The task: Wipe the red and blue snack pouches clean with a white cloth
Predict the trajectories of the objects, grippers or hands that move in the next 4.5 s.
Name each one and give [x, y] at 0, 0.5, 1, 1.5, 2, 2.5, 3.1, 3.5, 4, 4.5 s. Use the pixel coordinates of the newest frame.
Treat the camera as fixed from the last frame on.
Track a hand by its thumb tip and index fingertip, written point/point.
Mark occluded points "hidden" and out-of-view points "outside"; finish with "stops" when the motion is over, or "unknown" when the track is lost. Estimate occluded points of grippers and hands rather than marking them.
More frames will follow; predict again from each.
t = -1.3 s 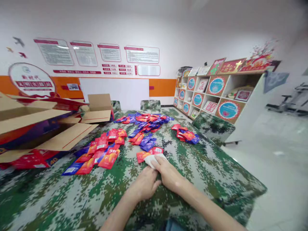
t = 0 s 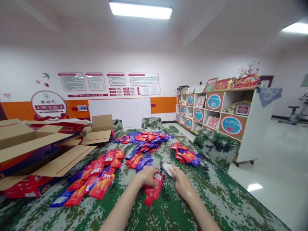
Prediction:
white cloth: [168, 169] [168, 170] [168, 169] [153, 179] [156, 164] [156, 170] [164, 174] [164, 175] [165, 166] [167, 170]
red snack pouch: [154, 187] [154, 158] [155, 180] [153, 172] [153, 181] [152, 181] [156, 177] [156, 174] [158, 149] [173, 148]
left hand: [155, 190]/[159, 176] [152, 162]/[157, 159] [152, 196]/[159, 190] [156, 211]/[159, 191] [156, 211]/[159, 192] [155, 210]/[159, 191] [159, 190]/[159, 168] [152, 189]/[157, 173] [156, 157]/[157, 149] [173, 154]/[173, 150]
right hand: [179, 180]/[169, 168] [179, 180]/[169, 169] [179, 178]/[169, 168] [159, 190]/[152, 180] [162, 173]/[154, 165] [159, 178]/[155, 172] [175, 186]/[165, 173] [176, 187]/[165, 175] [175, 176]/[165, 166] [174, 178]/[166, 170]

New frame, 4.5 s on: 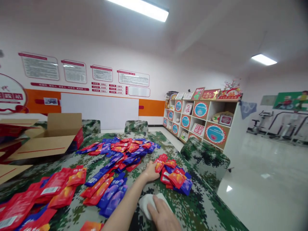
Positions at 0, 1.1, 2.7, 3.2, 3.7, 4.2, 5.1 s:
white cloth: [148, 204] [133, 215] hidden [130, 199] [141, 204] [140, 206] outside
red snack pouch: [91, 227] outside outside outside [112, 222] outside outside
left hand: [158, 175]/[159, 167] outside outside outside outside/[121, 216] outside outside
right hand: [157, 220]/[147, 205] outside/[136, 212] unknown

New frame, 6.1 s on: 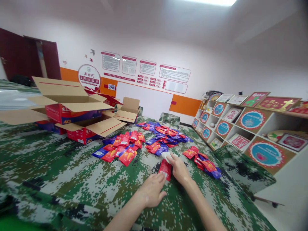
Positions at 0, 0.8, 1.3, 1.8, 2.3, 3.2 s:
white cloth: [166, 156] [168, 156] [171, 160] [184, 169] [195, 168] [193, 171]
red snack pouch: [165, 170] [167, 166] [173, 171] [174, 166] [196, 153] [197, 152]
left hand: [168, 194]/[169, 178] [167, 192]/[170, 178] [175, 183]/[170, 167] [163, 167]/[169, 164] [189, 153]/[189, 149] [189, 154]/[191, 152]
right hand: [175, 165]/[167, 157] [171, 163]/[166, 157] [176, 169]/[171, 162] [193, 181]/[185, 168] [206, 184]/[197, 169] [204, 185]/[194, 171]

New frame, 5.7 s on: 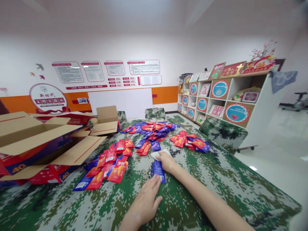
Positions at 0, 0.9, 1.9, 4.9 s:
white cloth: [157, 155] [156, 157] [170, 160] hidden
left hand: [160, 198]/[162, 179] [160, 199]/[162, 180] [151, 170]/[157, 167] [167, 189]/[161, 175]
right hand: [161, 160]/[155, 158] [161, 162]/[155, 160] [182, 167]/[171, 160] unknown

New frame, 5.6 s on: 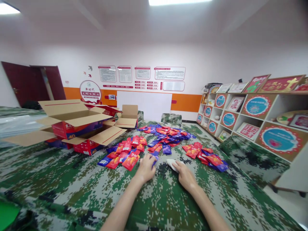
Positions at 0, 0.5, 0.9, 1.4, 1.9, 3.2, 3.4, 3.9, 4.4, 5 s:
white cloth: [171, 164] [170, 161] [169, 162] [173, 160] [175, 160] [172, 166] [172, 165] [172, 162] [171, 159] [183, 161]
blue snack pouch: [154, 157] [120, 148] [116, 150] [113, 161] stops
red snack pouch: [157, 148] [157, 148] [157, 148] [160, 147] [161, 150] [170, 171] [171, 169] [171, 165] [169, 169] [171, 160]
red snack pouch: [153, 148] [153, 148] [153, 148] [155, 149] [157, 150] [156, 159] stops
left hand: [152, 167]/[157, 161] [122, 152]/[123, 146] [122, 152]/[122, 147] [159, 154]/[159, 145] [158, 158]/[163, 151] [173, 197]/[175, 181] [173, 197]/[175, 181] [172, 197]/[175, 184] [174, 194]/[175, 180] [166, 166]/[171, 160]
right hand: [182, 173]/[173, 164] [179, 171]/[171, 162] [179, 171]/[171, 162] [183, 169]/[174, 160] [185, 168]/[176, 160] [175, 176]/[169, 167] unknown

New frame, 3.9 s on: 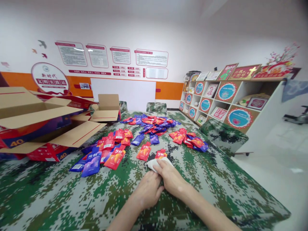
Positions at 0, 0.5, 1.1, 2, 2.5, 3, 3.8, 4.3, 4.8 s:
white cloth: [161, 152] [160, 149] [172, 149] [157, 152] [158, 147] [158, 149] [167, 150] [176, 147] [180, 147]
red snack pouch: [160, 157] [159, 161] [160, 150] [157, 160] [157, 159] [156, 159] [161, 154] [165, 134] [185, 129]
left hand: [164, 188]/[166, 174] [165, 185]/[165, 171] [155, 158]/[160, 151] [163, 180]/[162, 164] [162, 180]/[162, 164] [162, 179]/[161, 164] [161, 162]/[161, 152] [161, 136]/[162, 131] [184, 128]/[184, 126]

